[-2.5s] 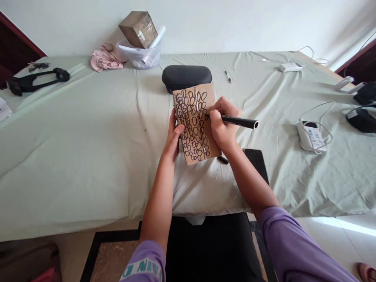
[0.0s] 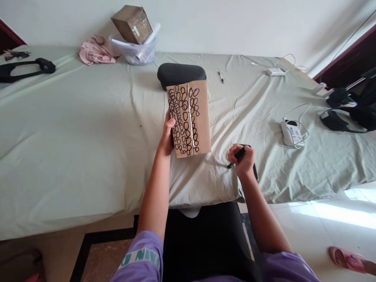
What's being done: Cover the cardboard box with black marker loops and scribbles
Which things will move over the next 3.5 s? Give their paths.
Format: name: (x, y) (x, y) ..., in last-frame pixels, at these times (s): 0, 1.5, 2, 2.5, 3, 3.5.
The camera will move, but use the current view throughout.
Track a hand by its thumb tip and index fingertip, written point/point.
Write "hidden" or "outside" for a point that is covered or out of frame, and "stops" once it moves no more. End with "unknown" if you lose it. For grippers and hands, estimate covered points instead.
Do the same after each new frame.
cardboard box with black loops: (189, 119) (202, 116) (202, 120) (181, 115) (206, 120) (196, 118)
black marker: (239, 155) (227, 160) stops
black marker cap: (230, 164) (212, 153) stops
left hand: (174, 118)/(178, 106) (184, 145)/(175, 107) (183, 136)/(173, 110) (167, 120)/(171, 114) (207, 135)/(186, 104) (186, 125)/(183, 109)
right hand: (243, 145)/(233, 154) (201, 145)/(203, 125) (201, 146)/(200, 124) (210, 130)/(213, 118) (203, 148)/(215, 119) (228, 145)/(234, 134)

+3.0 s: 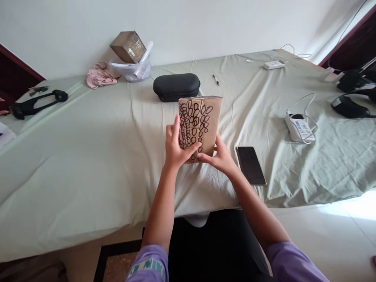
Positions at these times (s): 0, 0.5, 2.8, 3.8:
cardboard box with black loops: (199, 128) (190, 126) hidden (193, 126)
black smartphone: (251, 165) (251, 165) (224, 152) (245, 156)
left hand: (200, 143)/(177, 114) (180, 134)/(177, 119) unknown
right hand: (198, 156)/(209, 125) (226, 149)/(232, 137) (237, 142)/(228, 147) (237, 161)/(237, 149)

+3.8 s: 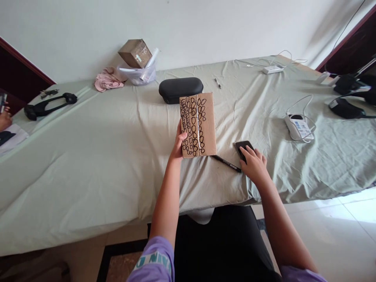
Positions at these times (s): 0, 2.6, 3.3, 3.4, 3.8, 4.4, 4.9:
cardboard box with black loops: (198, 125) (196, 115) (203, 128) (204, 130) (204, 126) (201, 131) (201, 131)
black smartphone: (247, 154) (253, 158) stops
left hand: (186, 132)/(184, 117) (180, 129)/(174, 117) unknown
right hand: (239, 159)/(239, 147) (210, 153)/(216, 120) unknown

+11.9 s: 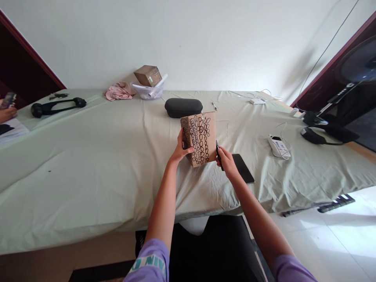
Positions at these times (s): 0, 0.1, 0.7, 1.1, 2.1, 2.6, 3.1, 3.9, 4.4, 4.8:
black marker: hidden (221, 158) (224, 161) (223, 164) (236, 146) (228, 144) (225, 144) (252, 157) (243, 167) (231, 169)
black marker cap: hidden (217, 147) (220, 157) (218, 159) (219, 163) stops
left hand: (194, 148)/(182, 127) (192, 147)/(182, 127) (191, 148)/(185, 128) (191, 148)/(185, 128) (190, 146)/(185, 128) (190, 145)/(185, 129) (190, 146)/(185, 129) (188, 145)/(186, 129) stops

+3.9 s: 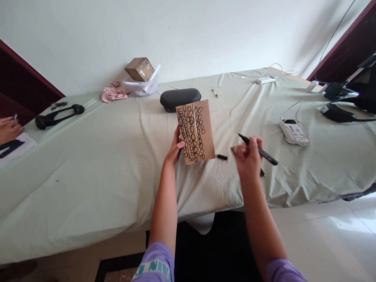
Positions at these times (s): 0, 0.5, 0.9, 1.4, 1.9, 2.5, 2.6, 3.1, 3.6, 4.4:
black marker: (258, 150) (250, 161) (236, 163) (230, 162) (226, 161) (223, 148) (222, 146) (234, 160) (229, 159) (226, 160)
black marker cap: (222, 157) (222, 157) (222, 157) (218, 156) (217, 155) (215, 149) (219, 144) (227, 172) (227, 172) (223, 172)
right hand: (247, 137)/(247, 139) (248, 167)/(244, 153) (241, 167)/(233, 159) (234, 167)/(228, 158) (229, 165)/(224, 157) (214, 151)/(213, 151) (219, 146)/(218, 147) (234, 149)/(230, 157) (228, 146)/(226, 155) (223, 148)/(222, 156)

